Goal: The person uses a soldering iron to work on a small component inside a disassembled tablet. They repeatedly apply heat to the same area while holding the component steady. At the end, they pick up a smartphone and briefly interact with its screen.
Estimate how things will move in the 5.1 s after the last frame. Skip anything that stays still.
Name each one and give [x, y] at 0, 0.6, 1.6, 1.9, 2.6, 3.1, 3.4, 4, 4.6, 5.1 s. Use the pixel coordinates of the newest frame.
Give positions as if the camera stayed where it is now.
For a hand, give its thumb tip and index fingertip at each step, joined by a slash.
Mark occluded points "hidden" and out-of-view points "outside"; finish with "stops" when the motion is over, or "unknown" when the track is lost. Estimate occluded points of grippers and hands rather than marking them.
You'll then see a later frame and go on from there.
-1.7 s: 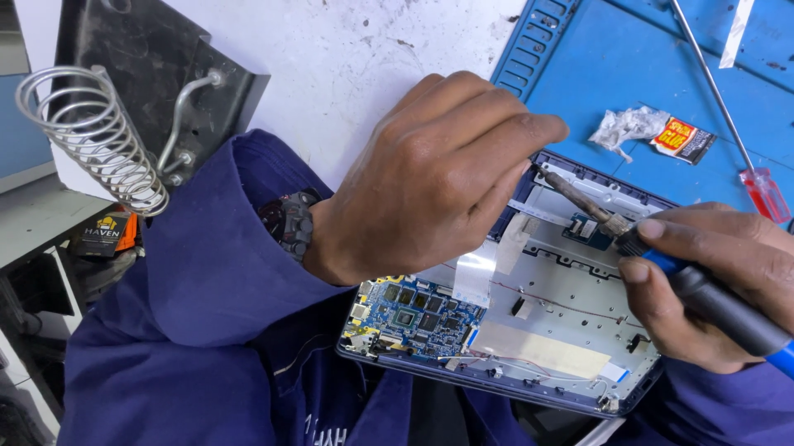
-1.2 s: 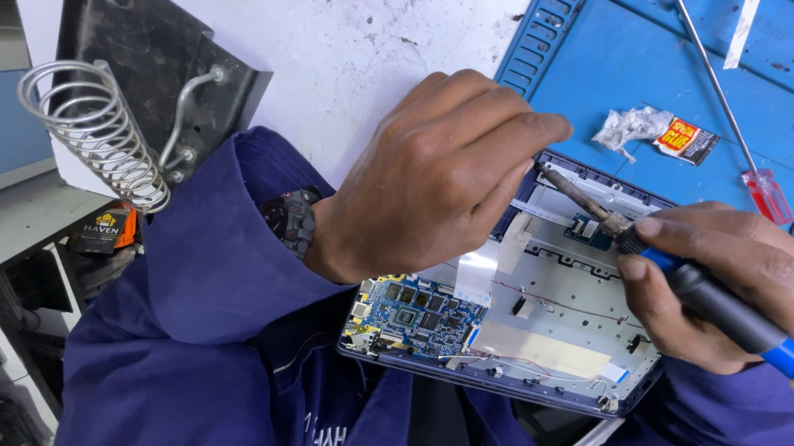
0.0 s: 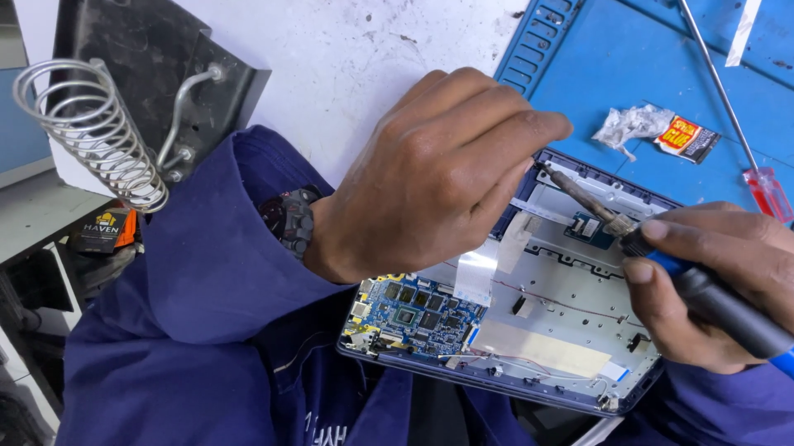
blue and black soldering iron: [701, 291] [698, 295] outside outside outside outside outside outside [761, 313] [732, 297]
flat black plastic piece: hidden hidden [563, 145] [567, 150] [639, 204] [711, 258] [598, 172] [548, 184] [544, 175] [540, 181]
left hand: [539, 148]/[567, 130] [536, 149]/[563, 129] [556, 164]/[603, 121] [545, 183]/[597, 198] [734, 365]/[758, 326] [682, 319]/[716, 299] [581, 196]/[638, 138] [543, 200]/[606, 159] [522, 177]/[584, 151] [487, 150]/[571, 155]
right hand: [638, 259]/[655, 228] [635, 264]/[653, 230] [733, 273]/[756, 231] [716, 289]/[764, 265] [692, 323]/[743, 300] [790, 317]/outside outside [766, 312]/outside [693, 288]/[740, 263] [662, 265]/[702, 254]

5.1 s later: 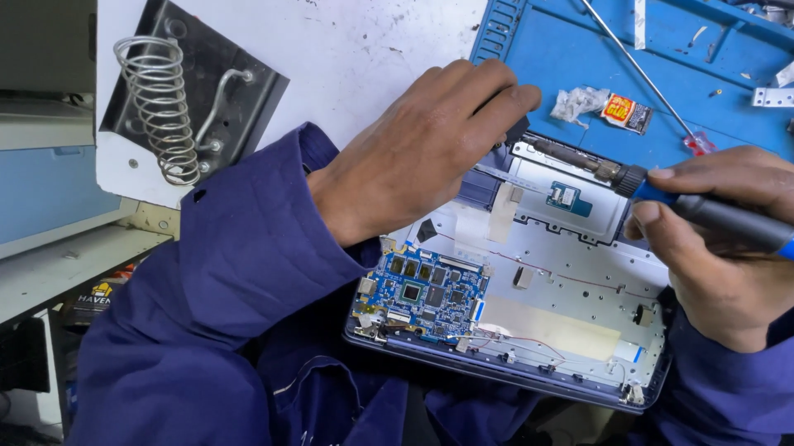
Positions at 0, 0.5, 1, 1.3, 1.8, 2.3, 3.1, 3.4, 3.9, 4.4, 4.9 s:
blue and black soldering iron: [701, 211] [694, 211] [693, 211] [693, 211] [691, 213] [687, 214] [693, 222] [690, 223] [677, 229] [673, 229] [671, 230]
left hand: [468, 114]/[535, 100] [466, 111]/[532, 104] [472, 112]/[531, 104] [471, 111]/[529, 106] [484, 113]/[532, 104] [490, 114]/[531, 104] [489, 114]/[532, 106] [480, 114]/[529, 107] [485, 116]/[530, 105] [486, 113]/[529, 106] [492, 116]/[529, 106]
right hand: [636, 199]/[665, 181] [636, 201]/[659, 182] [635, 202]/[658, 183] [636, 200]/[655, 181] [631, 202]/[652, 184] [626, 200]/[649, 186] [639, 208]/[657, 192] [637, 209]/[655, 195] [629, 216]/[638, 201] stops

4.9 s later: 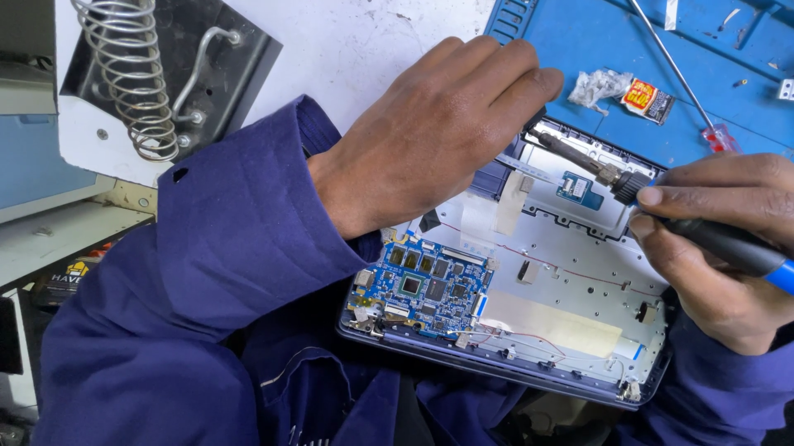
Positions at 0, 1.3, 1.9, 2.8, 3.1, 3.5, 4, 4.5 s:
blue and black soldering iron: [692, 227] [740, 204] [729, 209] [718, 213] [711, 213] [708, 217] [747, 215] [729, 209]
left hand: [511, 96]/[555, 85] [499, 91]/[550, 86] [489, 93]/[551, 86] [501, 93]/[555, 85] [495, 91]/[553, 86] [501, 93]/[550, 88] [490, 92]/[549, 90] [483, 94]/[548, 90]
right hand: [642, 209]/[653, 197] [695, 199]/[700, 167] [675, 198]/[691, 173] [664, 197]/[679, 177] [662, 198]/[675, 178] [657, 201]/[671, 184] [697, 205]/[708, 185] [677, 196]/[691, 174]

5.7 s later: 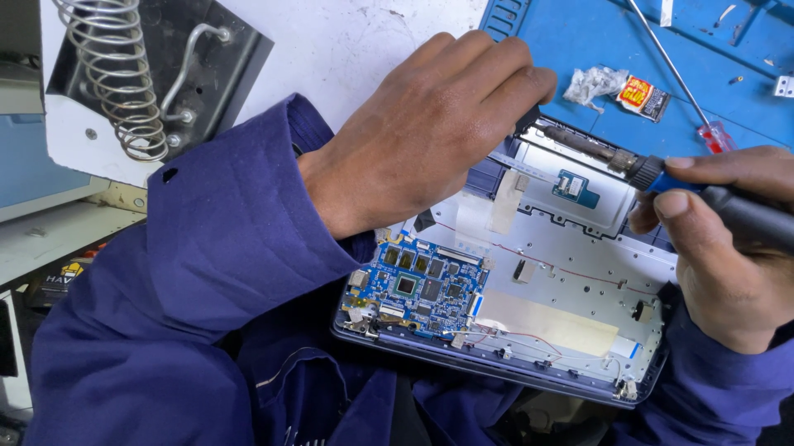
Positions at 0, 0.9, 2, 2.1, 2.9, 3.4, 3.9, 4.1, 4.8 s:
blue and black soldering iron: [721, 204] [723, 201] [781, 205] outside outside [787, 239] [742, 251] [762, 264] [760, 264]
flat black plastic piece: [526, 120] [525, 121] [544, 71] [582, 42] [607, 17] outside stops
left hand: [476, 90]/[544, 88] [472, 92]/[538, 91] [503, 68]/[559, 66] [510, 59]/[556, 78] [561, 22]/outside [735, 228]/[782, 146] [695, 261]/[787, 163] [650, 228]/[715, 209] [676, 225]/[702, 198]
right hand: [666, 189]/[683, 166] [670, 188]/[682, 165] [752, 195]/[728, 172] [772, 191]/[743, 174] [770, 216]/[762, 191] [720, 234]/[748, 202] [670, 234]/[707, 211] [665, 242]/[702, 218] [665, 244]/[701, 218]

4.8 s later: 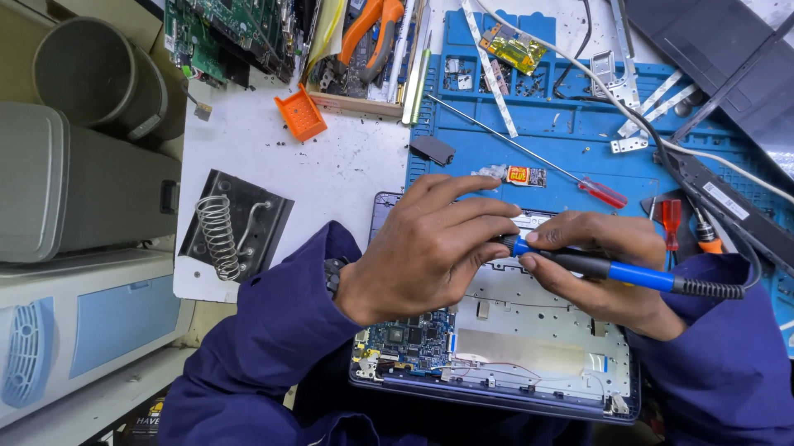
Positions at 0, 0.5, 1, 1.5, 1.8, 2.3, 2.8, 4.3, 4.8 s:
blue and black soldering iron: [568, 259] [571, 255] [603, 229] [600, 230] [585, 241] [588, 237] [562, 243] [550, 228] [549, 227]
flat black plastic piece: [433, 150] [433, 150] [439, 148] [439, 160] [432, 181] [413, 194] [419, 199] stops
left hand: [505, 247]/[514, 230] [510, 250]/[519, 215] [434, 166]/[429, 144] [420, 160]/[424, 153] [416, 183]/[422, 178] [407, 192]/[429, 176] [415, 205]/[434, 188] [397, 207]/[428, 196] [396, 205]/[425, 198]
right hand: [524, 262]/[536, 241] [530, 257]/[540, 236] [560, 218]/[578, 205] [562, 222]/[556, 194] [572, 239]/[548, 199] [535, 239]/[559, 218] [516, 241]/[520, 217] [507, 227]/[517, 209] [505, 226]/[516, 207]

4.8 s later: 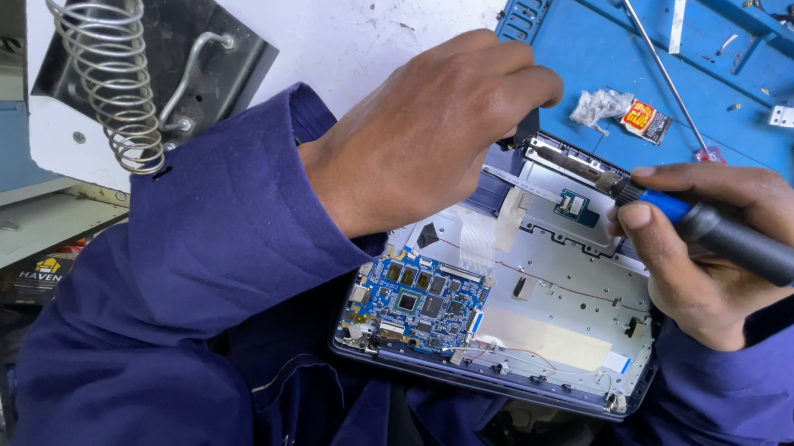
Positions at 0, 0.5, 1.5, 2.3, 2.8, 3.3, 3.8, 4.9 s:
blue and black soldering iron: [708, 227] [718, 231] [690, 242] [682, 247] [649, 290] [622, 284] [643, 298] [641, 288]
left hand: [467, 114]/[534, 121] [471, 114]/[537, 121] [473, 112]/[538, 120] [477, 108]/[539, 112] [463, 114]/[531, 120] [483, 112]/[546, 102] [492, 113]/[544, 104] [494, 113]/[545, 102]
right hand: [630, 200]/[654, 176] [640, 202]/[673, 180] [616, 210]/[648, 191] [607, 220]/[640, 190] [589, 246]/[606, 221] [563, 246]/[570, 228] [590, 244]/[592, 229] [588, 232]/[587, 222]

